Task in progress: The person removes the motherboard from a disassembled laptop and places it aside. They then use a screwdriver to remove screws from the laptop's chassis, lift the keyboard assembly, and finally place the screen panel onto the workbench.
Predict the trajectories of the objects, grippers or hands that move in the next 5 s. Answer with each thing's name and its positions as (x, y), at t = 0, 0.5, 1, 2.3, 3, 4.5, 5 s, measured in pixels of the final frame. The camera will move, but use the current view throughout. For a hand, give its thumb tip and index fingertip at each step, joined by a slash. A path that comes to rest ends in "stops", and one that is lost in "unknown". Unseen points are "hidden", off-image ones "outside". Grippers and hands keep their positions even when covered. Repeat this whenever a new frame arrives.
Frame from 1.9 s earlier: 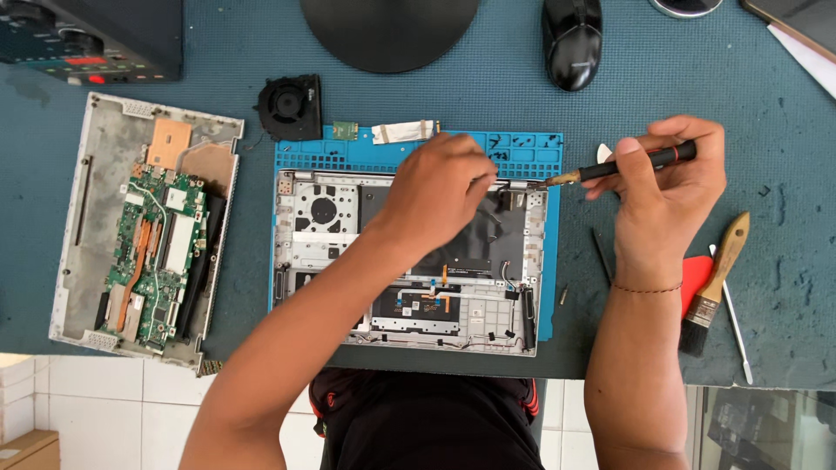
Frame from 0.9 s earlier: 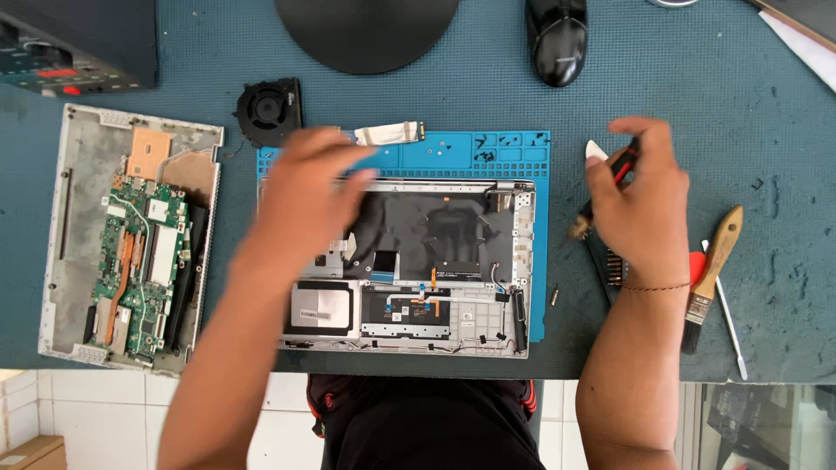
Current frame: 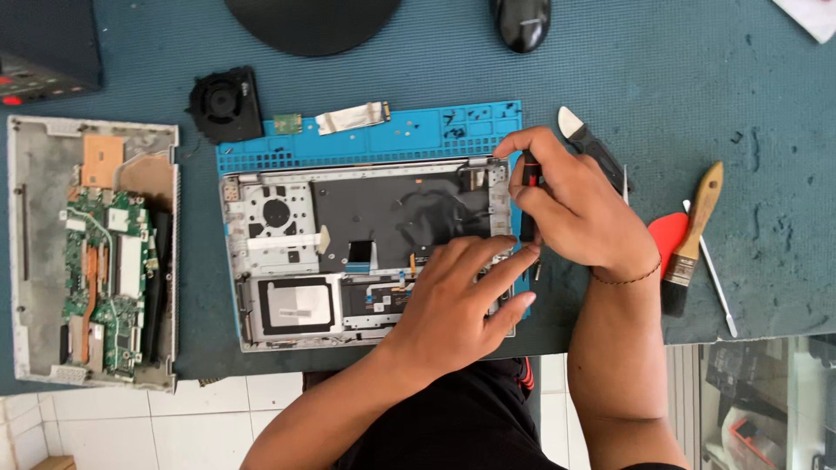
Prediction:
black and red screwdriver: (530, 215) (538, 206) (531, 209) (368, 192) stops
left hand: (530, 293)/(534, 251) (540, 305)/(531, 255) (322, 320)/(321, 306) (234, 217)/(209, 181) (225, 226)/(189, 178) (209, 226)/(169, 180) (217, 225)/(176, 180)
right hand: (530, 189)/(501, 160) (528, 181)/(541, 144) (521, 187)/(530, 150) (217, 203)/(220, 198) (218, 198)/(239, 194) (241, 204)/(250, 197) (227, 209)/(234, 198)

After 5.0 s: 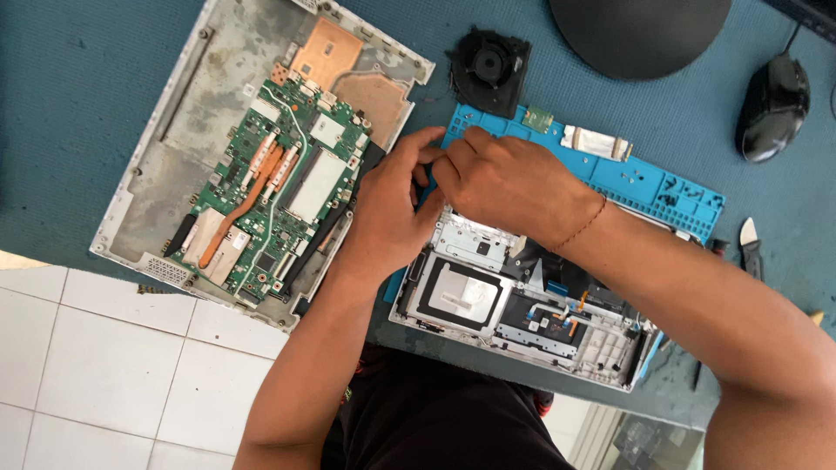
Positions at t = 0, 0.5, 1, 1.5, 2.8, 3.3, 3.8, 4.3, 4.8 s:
left hand: (439, 188)/(437, 128) (441, 191)/(438, 134) (441, 187)/(439, 132) (442, 187)/(439, 137) (439, 301)/(424, 263) (460, 365)/(431, 282) (449, 346)/(421, 277) (449, 347)/(428, 299) (456, 356)/(432, 316)
right hand: (442, 173)/(457, 167) (465, 174)/(486, 174) (449, 173)/(468, 173) (449, 168)/(467, 170) (695, 327)/(695, 319) (665, 333)/(666, 328) (659, 332)/(664, 329) (667, 336)/(669, 334) (672, 339)/(674, 336)

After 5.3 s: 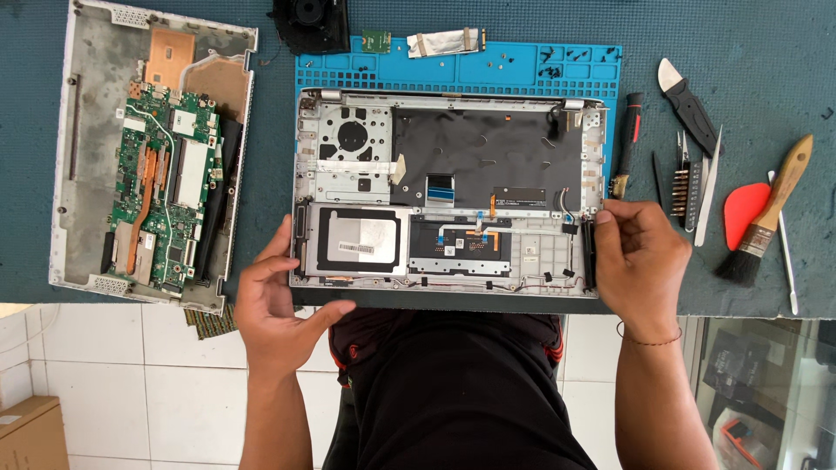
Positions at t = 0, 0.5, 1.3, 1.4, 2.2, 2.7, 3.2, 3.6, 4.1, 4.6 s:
silver laptop keyboard chassis: (447, 195) (446, 201) (448, 201) (448, 201) (449, 208) (446, 214) (443, 226) (443, 226) (445, 211) (450, 196)
left hand: (348, 304)/(294, 265) (282, 279)/(271, 266) (285, 224)/(277, 203) (288, 213)/(285, 191) (285, 211)/(285, 181) (285, 228)/(282, 195) (283, 243)/(280, 213) (278, 245)/(271, 215) (281, 244)/(262, 209) (283, 241)/(263, 206)
right hand: (606, 213)/(606, 208) (610, 214)/(609, 210) (607, 199)/(615, 187) (606, 196)/(621, 162) (607, 195)/(607, 158) (605, 209)/(604, 170) (601, 219)/(601, 183) (608, 227)/(616, 187) (612, 208)/(636, 168) (622, 181)/(635, 155)

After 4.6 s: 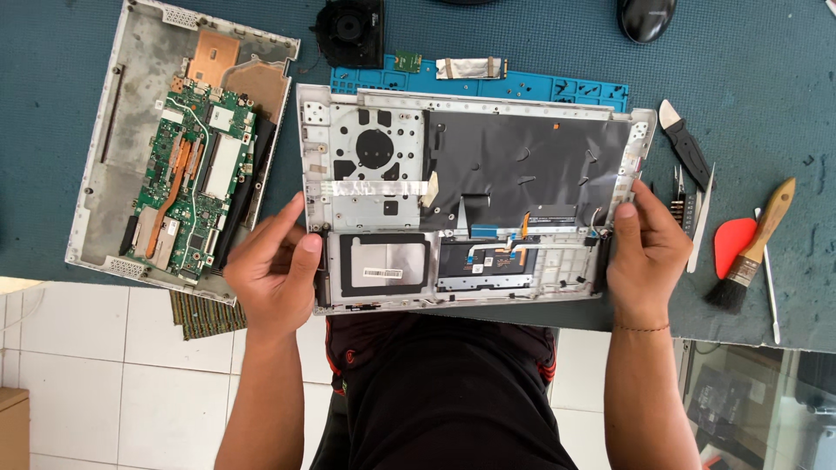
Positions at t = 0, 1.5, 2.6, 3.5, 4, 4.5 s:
silver laptop keyboard chassis: (465, 209) (462, 253) (485, 167) (485, 166) (482, 187) (451, 270)
left hand: (314, 235)/(298, 201) (234, 214)/(288, 167) (294, 180)/(285, 126) (290, 183)/(288, 130) (281, 196)/(260, 230) (247, 258)/(260, 207)
right hand: (626, 207)/(638, 184) (691, 260)/(638, 222) (667, 200)/(649, 194) (665, 205)/(647, 199) (656, 215)/(645, 238) (664, 285)/(639, 245)

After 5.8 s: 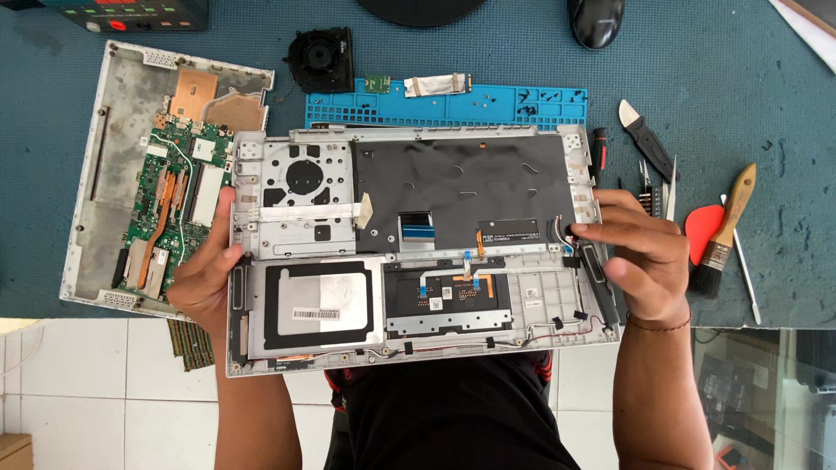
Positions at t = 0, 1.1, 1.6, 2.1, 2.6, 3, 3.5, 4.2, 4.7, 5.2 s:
silver laptop keyboard chassis: (418, 248) (445, 220) (449, 218) (455, 212) (458, 202) (458, 194) (461, 196) (456, 200) (441, 203) (435, 209)
left hand: (240, 244)/(215, 217) (291, 240)/(302, 241) (293, 246)/(304, 252) (291, 252)/(307, 239) (318, 258)/(296, 204) (318, 247)/(298, 195) (317, 243)/(301, 192) (327, 239)/(296, 195) (315, 229)/(261, 183) (311, 228)/(271, 179)
right hand: (609, 265)/(583, 230) (600, 205)/(592, 190) (600, 206)/(590, 190) (597, 204)/(598, 190) (601, 194)/(602, 185) (594, 192)/(595, 184) (598, 192)/(598, 183) (591, 199)/(592, 191) (574, 205)/(606, 169) (564, 215)/(594, 163)

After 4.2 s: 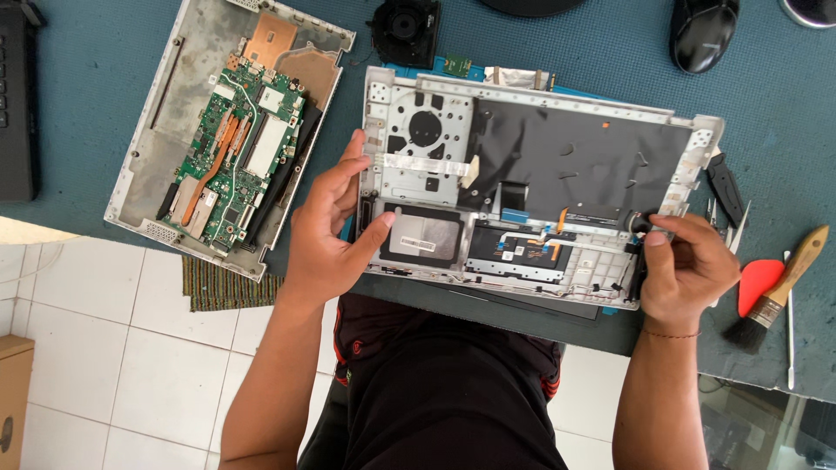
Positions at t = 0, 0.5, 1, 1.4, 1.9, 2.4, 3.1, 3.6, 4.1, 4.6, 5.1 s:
silver laptop keyboard chassis: (521, 202) (506, 203) (497, 208) (478, 246) (478, 248) (488, 248) (699, 215) outside outside outside outside
left hand: (388, 216)/(369, 165) (375, 203)/(330, 145) (369, 201)/(337, 143) (362, 236)/(330, 185) (364, 238)/(343, 197) (356, 239)/(342, 204) (563, 180)/(566, 99) outside outside outside (406, 206)/(401, 213)
right hand: (656, 229)/(658, 221) (638, 232)/(682, 202) (625, 240)/(670, 192) (598, 287)/(633, 241) (588, 286)/(622, 255) (615, 272)/(635, 242) (832, 297)/outside outside outside outside (751, 300)/(753, 293)

